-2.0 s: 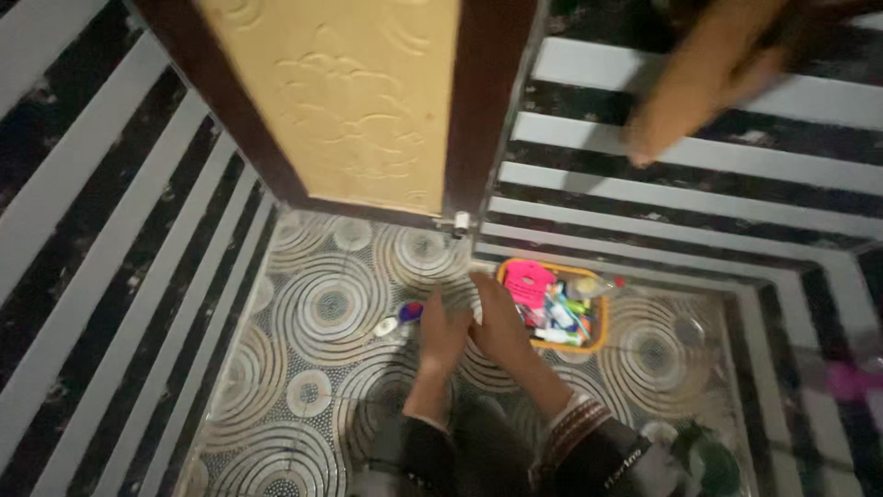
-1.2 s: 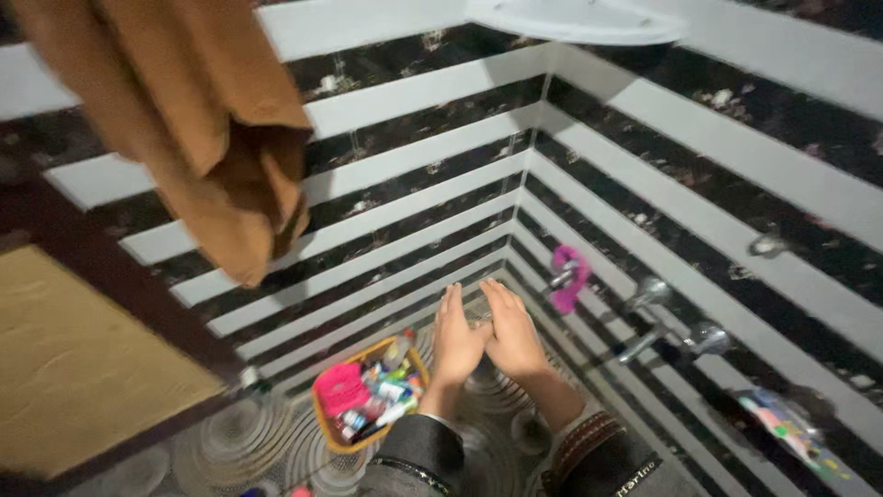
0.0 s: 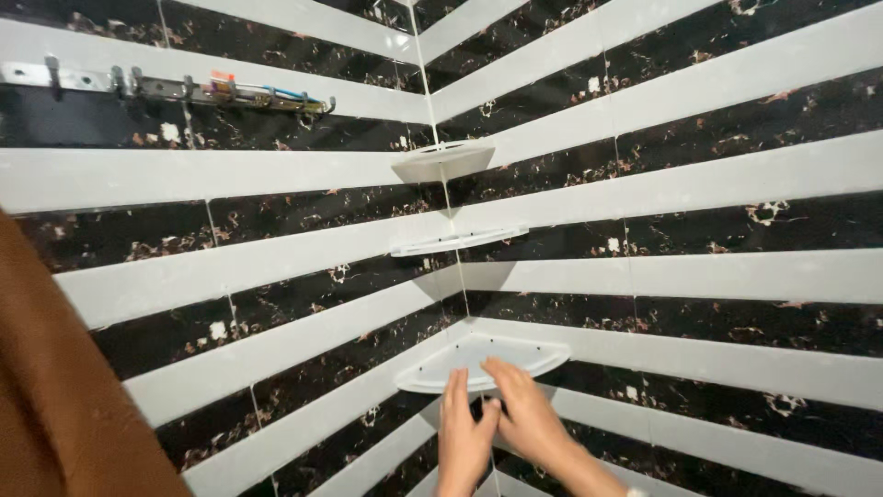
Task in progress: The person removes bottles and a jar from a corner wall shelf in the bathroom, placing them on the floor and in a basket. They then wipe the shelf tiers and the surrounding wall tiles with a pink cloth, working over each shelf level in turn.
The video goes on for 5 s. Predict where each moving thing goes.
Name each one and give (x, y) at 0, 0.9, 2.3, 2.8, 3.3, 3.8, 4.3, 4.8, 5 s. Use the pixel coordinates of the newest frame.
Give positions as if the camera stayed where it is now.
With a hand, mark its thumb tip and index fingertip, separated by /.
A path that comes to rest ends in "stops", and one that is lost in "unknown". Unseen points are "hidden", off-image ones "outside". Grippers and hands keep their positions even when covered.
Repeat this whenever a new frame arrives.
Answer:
pink cloth: outside outside outside outside outside outside (552, 493) (521, 394) (533, 384)
left hand: (494, 402)/(460, 368) (463, 292)/(440, 251) outside outside outside outside outside (520, 433)/(511, 403) (505, 362)/(506, 337)
right hand: (491, 404)/(489, 364) (478, 286)/(470, 244) outside outside outside outside (584, 481)/(574, 473) (575, 373)/(588, 332) (519, 350)/(504, 302)

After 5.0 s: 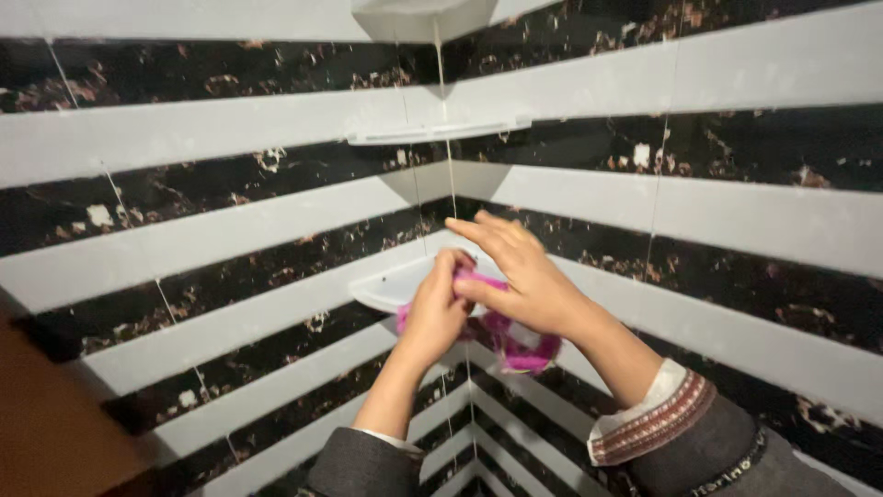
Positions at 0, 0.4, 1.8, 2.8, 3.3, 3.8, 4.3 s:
pink cloth: (499, 320) (436, 169) outside outside outside (403, 1) outside
left hand: (461, 293)/(465, 263) (418, 139)/(421, 106) (430, 55)/outside (437, 62)/outside (436, 91)/(408, 25) (449, 131)/(427, 83) (433, 138)/(429, 87)
right hand: (463, 287)/(458, 221) (424, 177)/(443, 107) outside outside outside (419, 14)/outside (441, 7)/outside

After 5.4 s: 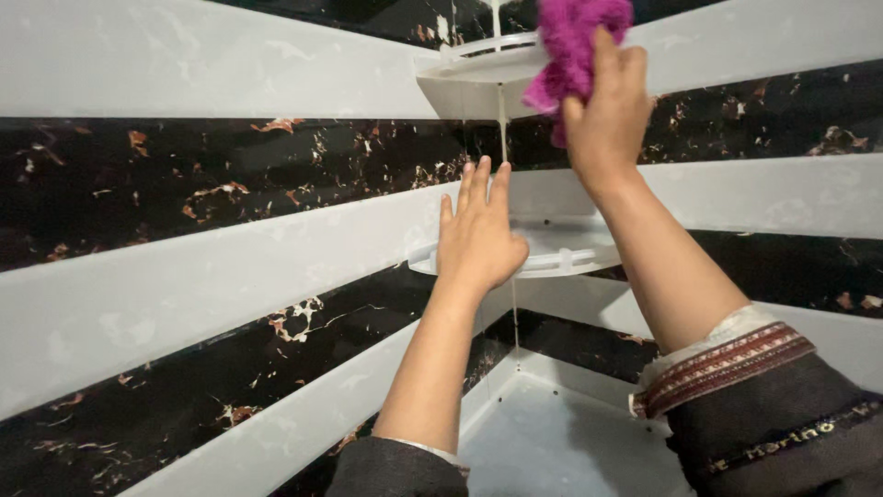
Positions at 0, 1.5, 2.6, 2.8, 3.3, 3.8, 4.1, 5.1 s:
pink cloth: (573, 58) (526, 94) (522, 142) (519, 204) (501, 221) (486, 223) (538, 238) (632, 276)
left hand: (509, 241)/(499, 164) (506, 243)/(506, 172) (500, 234)/(494, 211) (497, 222)/(485, 191) (445, 199)/(442, 158) (434, 205)/(431, 164) (454, 212)/(447, 173) (491, 328)/(475, 275)
right hand: (578, 102)/(600, 39) (560, 92)/(558, 63) (534, 155)/(531, 119) (516, 225)/(520, 202) (506, 252)/(506, 200) (482, 232)/(459, 202) (553, 250)/(526, 250) (674, 300)/(659, 272)

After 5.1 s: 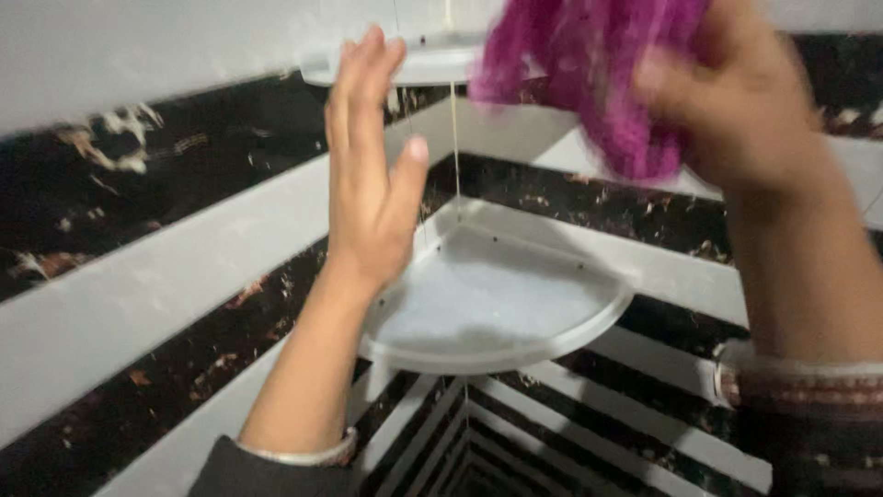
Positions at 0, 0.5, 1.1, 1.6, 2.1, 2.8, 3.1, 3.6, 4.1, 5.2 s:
pink cloth: (593, 69) (452, 291) (448, 305) outside outside outside outside outside outside outside
left hand: (414, 148)/(390, 71) (399, 291)/(389, 249) (386, 289)/(379, 243) (402, 192)/(377, 119) outside (428, 51)/outside outside (482, 31)/outside (483, 39)/outside (487, 38)/outside
right hand: (641, 98)/(629, 62) (475, 309)/(466, 285) (457, 308)/(436, 288) outside unknown

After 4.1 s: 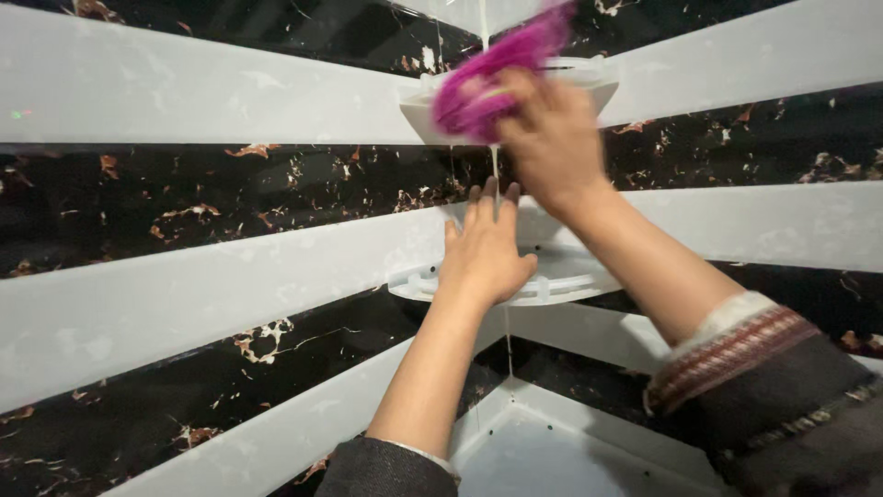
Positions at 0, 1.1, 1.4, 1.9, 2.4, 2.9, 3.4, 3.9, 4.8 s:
pink cloth: (494, 77) (529, 118) (491, 122) (505, 175) (486, 113) (444, 126) (555, 101) (506, 213) (466, 93)
left hand: (531, 262)/(509, 182) (535, 261)/(521, 209) (538, 258)/(524, 213) (537, 259)/(521, 220) (532, 260)/(513, 258) (535, 260)/(514, 253) (537, 262)/(519, 259) (535, 264)/(517, 254) (529, 260)/(510, 256)
right hand: (523, 130)/(516, 116) (537, 148)/(529, 139) (525, 157)/(512, 140) (514, 209)/(515, 192) (519, 143)/(506, 130) (492, 163)/(476, 150) (547, 143)/(556, 126) (520, 233)/(515, 211) (500, 132)/(500, 120)

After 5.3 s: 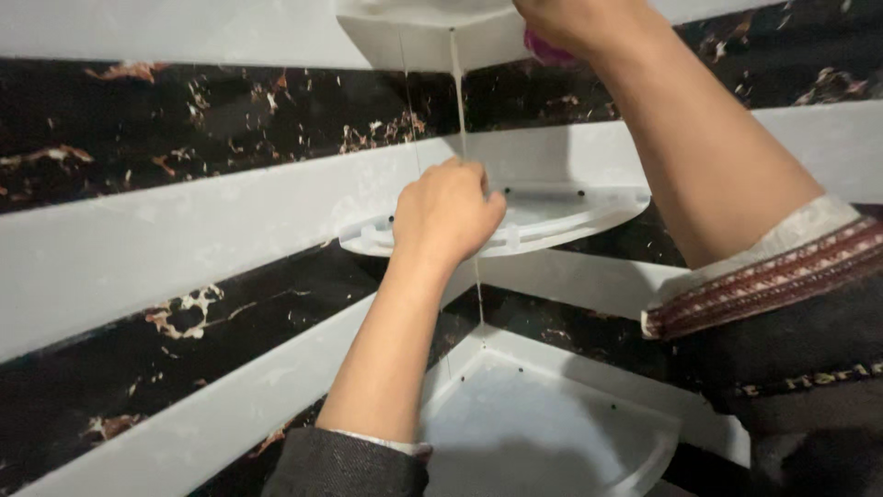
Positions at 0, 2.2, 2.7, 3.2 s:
pink cloth: (548, 47) hidden hidden (502, 38)

